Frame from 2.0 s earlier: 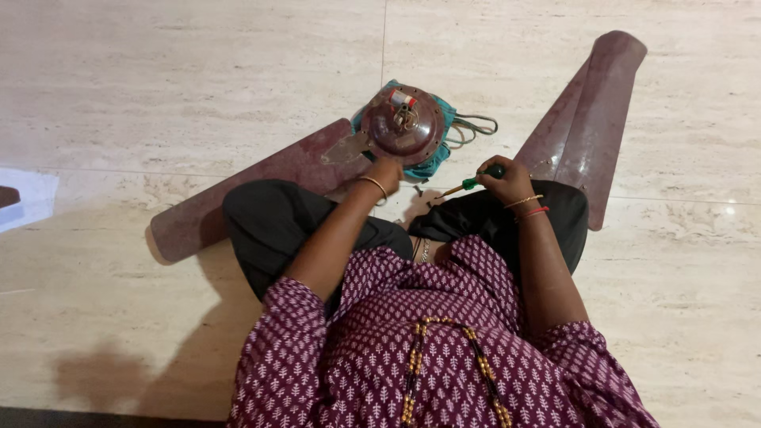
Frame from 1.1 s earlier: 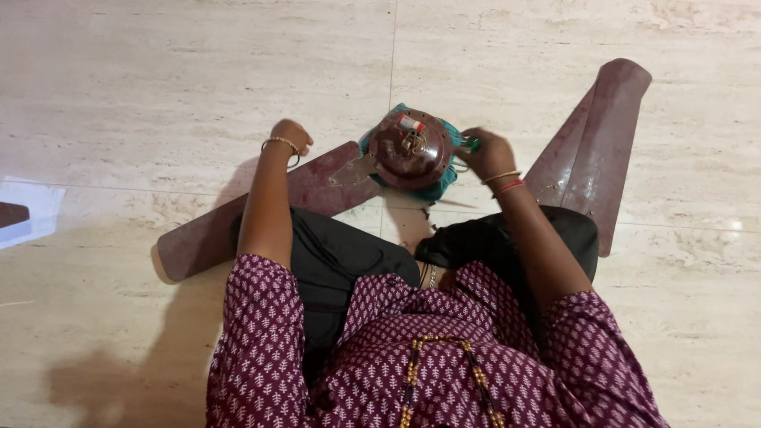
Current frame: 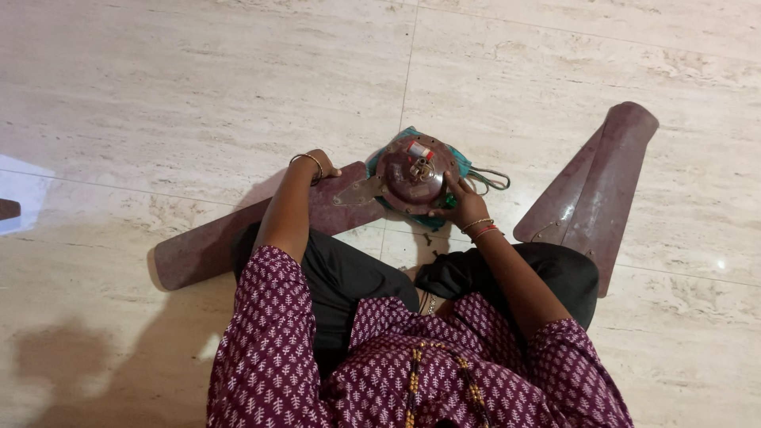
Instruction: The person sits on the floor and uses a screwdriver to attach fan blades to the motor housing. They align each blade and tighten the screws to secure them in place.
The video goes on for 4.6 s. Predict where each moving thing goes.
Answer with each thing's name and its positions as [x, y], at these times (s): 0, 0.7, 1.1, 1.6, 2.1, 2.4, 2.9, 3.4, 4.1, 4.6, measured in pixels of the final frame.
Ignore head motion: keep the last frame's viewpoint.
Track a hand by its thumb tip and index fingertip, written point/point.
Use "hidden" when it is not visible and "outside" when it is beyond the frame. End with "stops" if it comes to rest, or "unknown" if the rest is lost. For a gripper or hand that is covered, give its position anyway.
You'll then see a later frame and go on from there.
green-handled screwdriver: [449, 201] [449, 200] [457, 195] [487, 187] [498, 187] [499, 187] [499, 191] [504, 189] [511, 181] [470, 183]
left hand: [339, 175]/[322, 173] [338, 173]/[324, 169] [354, 159]/[357, 158] [384, 170]/[389, 170] [383, 199]/[381, 189] [396, 222]/[394, 214] [407, 217]/[404, 204] [410, 205]/[408, 201] [384, 169]/[387, 168] [385, 167]/[383, 169]
right hand: [431, 217]/[446, 171] [433, 218]/[446, 170] [438, 207]/[451, 172] [479, 194]/[480, 176] [491, 192]/[493, 176] [492, 191]/[494, 175] [491, 194]/[494, 178] [495, 191]/[498, 180] [500, 178]/[510, 165] [459, 188]/[468, 169]

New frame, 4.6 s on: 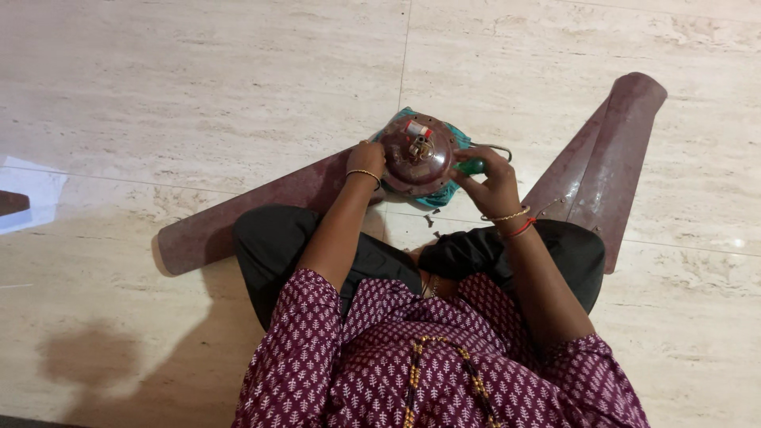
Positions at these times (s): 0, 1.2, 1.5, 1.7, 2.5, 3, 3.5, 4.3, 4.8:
green-handled screwdriver: [464, 169] [486, 192] [484, 194] [483, 193] [482, 194] [482, 194] [480, 195] [480, 195] [469, 168]
right hand: [453, 173]/[461, 155] [485, 189]/[492, 176] [483, 189]/[490, 177] [481, 189]/[489, 177] [479, 189]/[487, 177] [479, 190]/[486, 177] [477, 190]/[485, 178] [476, 191]/[484, 179] [472, 165]/[478, 149]

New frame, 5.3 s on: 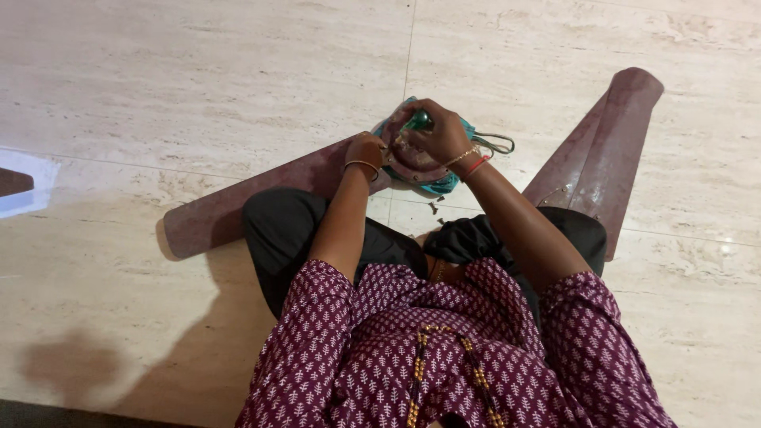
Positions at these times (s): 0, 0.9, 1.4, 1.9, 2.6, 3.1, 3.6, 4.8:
green-handled screwdriver: [411, 125] [398, 117] [393, 109] [386, 115] [387, 124] [390, 121] [389, 125] [387, 115]
left hand: [381, 151]/[385, 143] [387, 146]/[385, 143] [385, 145]/[385, 142] [389, 140]/[385, 137] [388, 141]/[386, 138] [391, 142]/[387, 139] [393, 141]/[384, 139] [394, 121]/[386, 109]
right hand: [405, 135]/[409, 109] [391, 116]/[395, 93] [381, 112]/[393, 93] [380, 120]/[381, 83] [381, 117]/[391, 97] [394, 109]/[403, 102] [388, 115]/[394, 103] [398, 113]/[387, 109]

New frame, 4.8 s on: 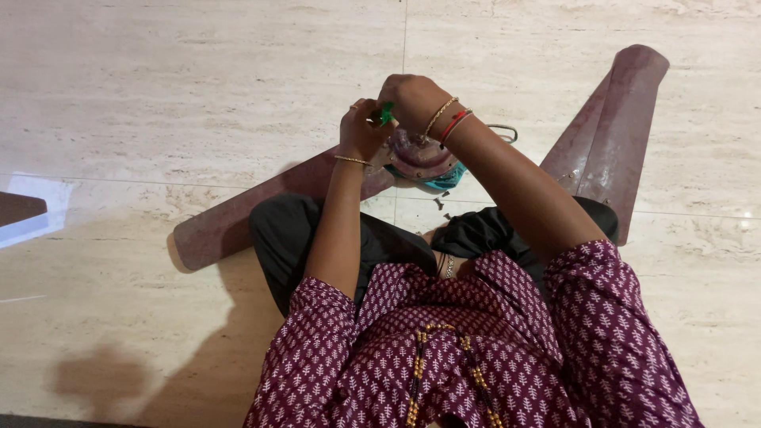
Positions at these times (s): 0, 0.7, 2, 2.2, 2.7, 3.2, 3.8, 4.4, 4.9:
left hand: [394, 121]/[385, 109] [391, 120]/[376, 115] [392, 113]/[385, 102] [392, 117]/[383, 98] [393, 115]/[384, 94] [395, 116]/[382, 110] [386, 113]/[376, 110] [382, 110]/[373, 110] [395, 117]/[383, 105]

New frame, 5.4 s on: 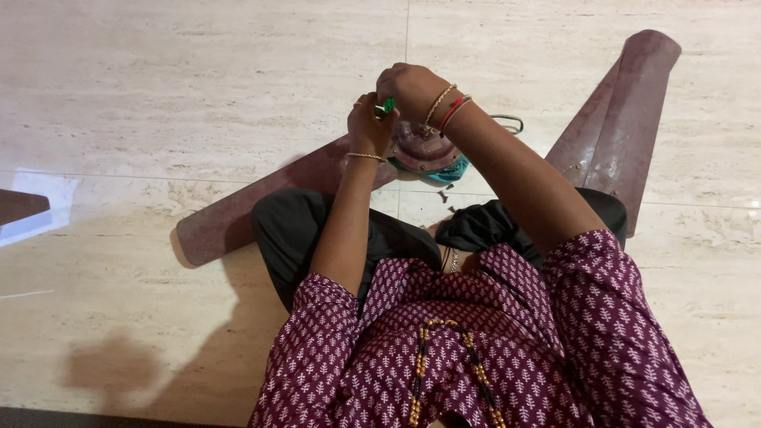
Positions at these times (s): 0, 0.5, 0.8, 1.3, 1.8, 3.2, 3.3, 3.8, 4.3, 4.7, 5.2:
green-handled screwdriver: [388, 107] [385, 107] [384, 107] [381, 105] [388, 106] [381, 117] [381, 121] hidden hidden hidden hidden
left hand: [395, 109]/[385, 103] [390, 107]/[381, 104] [391, 107]/[381, 104] [392, 109]/[382, 105] [392, 108]/[381, 98] [391, 119]/[378, 108] [393, 132]/[376, 116] [372, 150]/[354, 137] [378, 148]/[359, 137] [379, 147]/[359, 135] [385, 127]/[379, 121]
right hand: [399, 106]/[384, 101] [393, 102]/[381, 101] [394, 104]/[381, 101] [385, 101]/[377, 95] [394, 106]/[381, 93] [387, 118]/[380, 105] [387, 116]/[381, 108] [383, 119]/[385, 116] [388, 119]/[390, 113] [395, 124]/[395, 117] [381, 127]/[384, 123]

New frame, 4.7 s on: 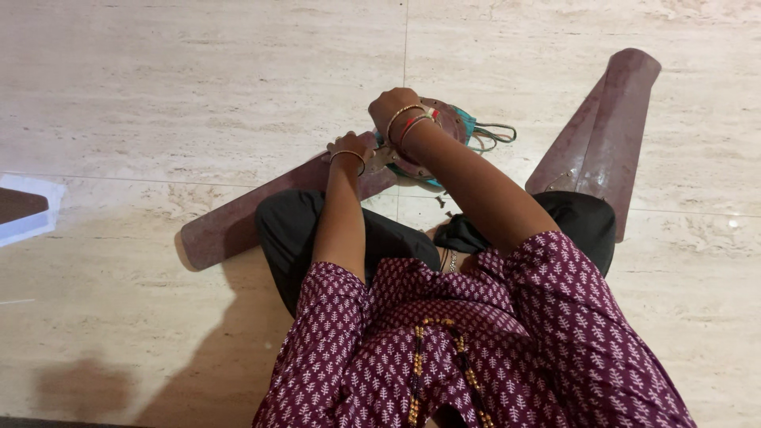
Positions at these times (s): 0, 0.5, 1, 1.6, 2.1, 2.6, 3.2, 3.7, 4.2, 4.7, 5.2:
green-handled screwdriver: hidden hidden hidden hidden hidden hidden hidden hidden hidden [471, 114] [610, 288]
left hand: [375, 152]/[354, 141] [381, 133]/[374, 127] [390, 150]/[384, 146] [387, 151]/[384, 147] [387, 149]/[383, 143] [387, 150]/[384, 142] [388, 152]/[384, 142] [390, 153]/[385, 141] [388, 151]/[384, 144] [387, 146]/[384, 138] [236, 193]/[233, 191]
right hand: [391, 130]/[390, 122] [377, 132]/[380, 128] [375, 121]/[378, 120] [369, 119]/[371, 118] [361, 129]/[364, 128] [366, 136]/[368, 134] [367, 123]/[369, 122] [365, 119]/[367, 118] [361, 143]/[365, 140] [488, 142]/[489, 119] [600, 288]/[618, 290]

